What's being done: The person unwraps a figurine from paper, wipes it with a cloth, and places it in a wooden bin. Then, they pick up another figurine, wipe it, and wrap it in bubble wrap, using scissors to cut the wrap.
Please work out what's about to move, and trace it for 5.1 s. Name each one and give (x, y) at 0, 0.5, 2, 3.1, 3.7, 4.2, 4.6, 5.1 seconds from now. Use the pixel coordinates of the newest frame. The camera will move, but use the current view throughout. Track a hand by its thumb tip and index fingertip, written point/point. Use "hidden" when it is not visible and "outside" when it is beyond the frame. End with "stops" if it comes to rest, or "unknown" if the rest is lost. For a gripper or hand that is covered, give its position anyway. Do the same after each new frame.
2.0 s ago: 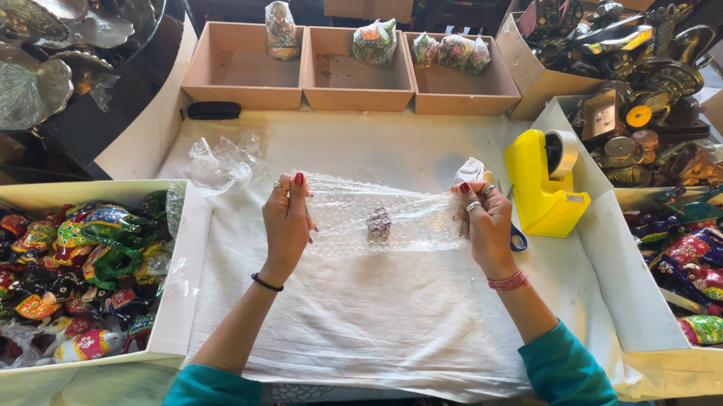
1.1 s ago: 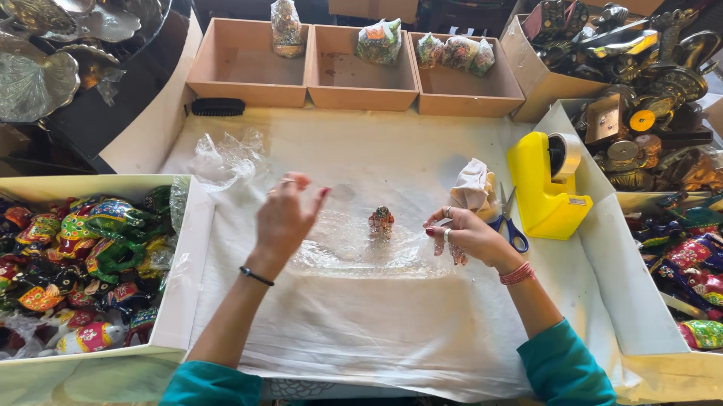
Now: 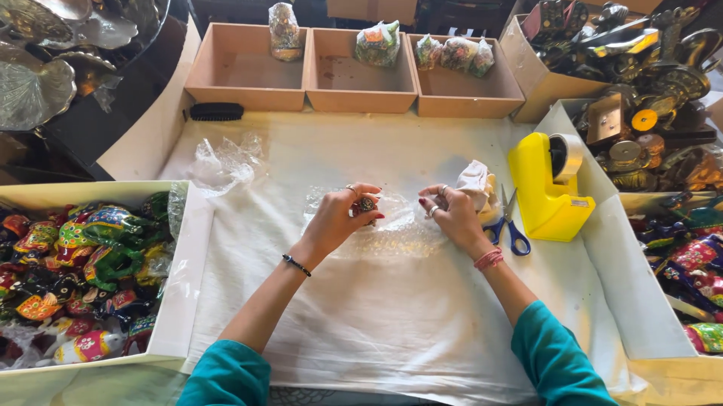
clear bubble wrap sheet: (382, 223) (387, 222) (363, 225) (352, 219) (352, 219) (352, 219) (351, 214) (365, 220)
blue-handled scissors: (507, 220) (500, 221) (535, 238) (453, 274) (412, 315) (417, 311) (440, 269) (429, 303)
left hand: (380, 214)/(377, 192) (392, 223)/(380, 183) (394, 265)/(392, 258) (407, 269)/(407, 238) (414, 299)/(417, 295) (413, 294)/(415, 287) (394, 260)/(391, 226) (388, 263)/(398, 253)
right hand: (422, 202)/(423, 195) (493, 228)/(503, 224) (555, 265)/(532, 269) (510, 287)/(509, 330) (454, 349)/(456, 330) (451, 331)/(451, 293) (457, 299)/(464, 267) (477, 321)/(446, 318)

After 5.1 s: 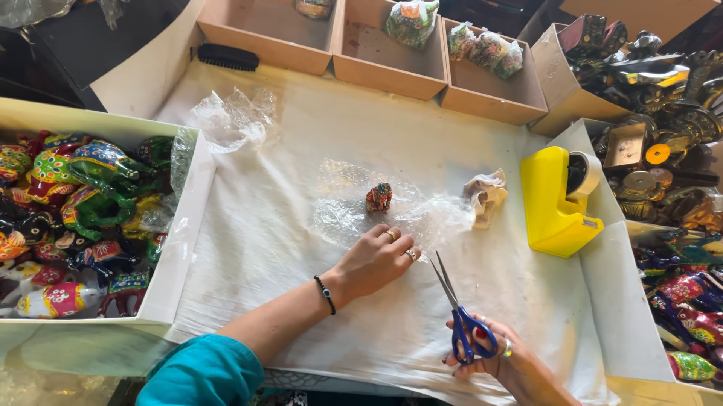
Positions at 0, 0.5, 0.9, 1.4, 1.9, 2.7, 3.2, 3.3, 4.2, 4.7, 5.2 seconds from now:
clear bubble wrap sheet: (386, 212) (386, 214) (392, 215) (392, 215) (377, 211) (391, 222) (376, 212) (373, 201) (377, 176) stops
small painted figurine: (378, 197) (378, 197) (378, 197) (378, 197) (378, 197) (378, 197) (378, 197) (378, 197) (378, 195) (353, 167) (372, 170)
blue-handled scissors: (458, 310) (415, 318) (415, 318) (455, 299) (494, 270) (478, 164) (423, 168) (418, 155) (462, 180) (454, 186) (469, 242)
left hand: (402, 260)/(414, 250) (414, 266)/(423, 252) (419, 288)/(439, 279) (433, 271)/(441, 254) (457, 221)/(447, 201) (352, 179)/(340, 162) (341, 167)/(335, 169) (337, 160)/(331, 164) (366, 201)/(386, 191) (355, 171)/(357, 150) (413, 222)/(412, 199)
right hand: (489, 331)/(451, 322) (468, 320)/(452, 323) (416, 351)/(427, 320) (475, 321)/(476, 309) (497, 298)/(516, 280) (460, 201)/(479, 171) (427, 193)/(433, 164) (426, 178)/(433, 149) (438, 199)/(438, 192) (427, 212)/(431, 206) (465, 249)/(471, 276)

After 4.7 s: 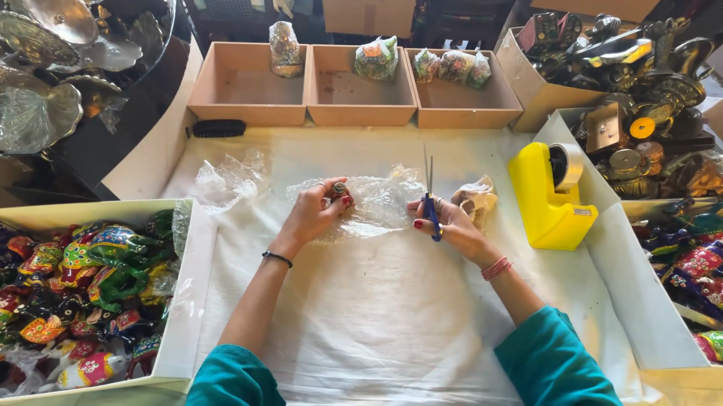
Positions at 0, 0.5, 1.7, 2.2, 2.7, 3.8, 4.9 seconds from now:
blue-handled scissors: (429, 197) (453, 249) (438, 238) (435, 240) (437, 241) (427, 230) (426, 220)
left hand: (344, 199)/(344, 179) (405, 238)/(400, 216) (408, 227)/(403, 224) (407, 226)/(403, 224) (402, 225)/(403, 222) stops
right hand: (416, 226)/(420, 219) (459, 256)/(471, 282) (436, 241)/(451, 276) (433, 247)/(455, 277) (434, 248)/(453, 277) (426, 233)/(442, 262) (424, 222)/(439, 252)

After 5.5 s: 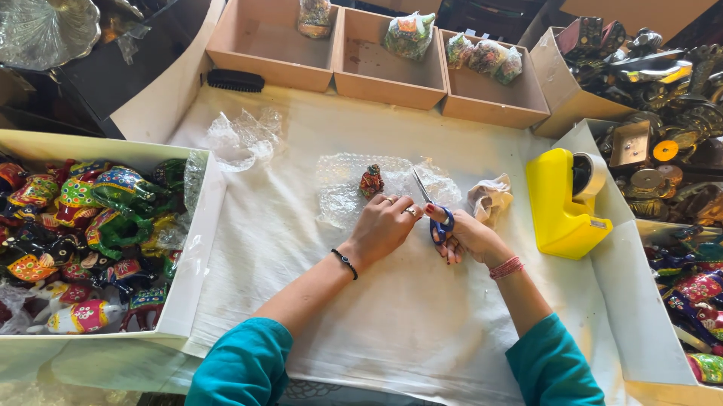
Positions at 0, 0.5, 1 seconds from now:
clear bubble wrap sheet: (384, 187) (397, 180) (405, 188)
left hand: (415, 218)/(417, 213) (419, 195)/(427, 175) (437, 163)/(422, 160)
right hand: (432, 206)/(441, 239) (430, 227)/(443, 249) (418, 242)/(451, 245)

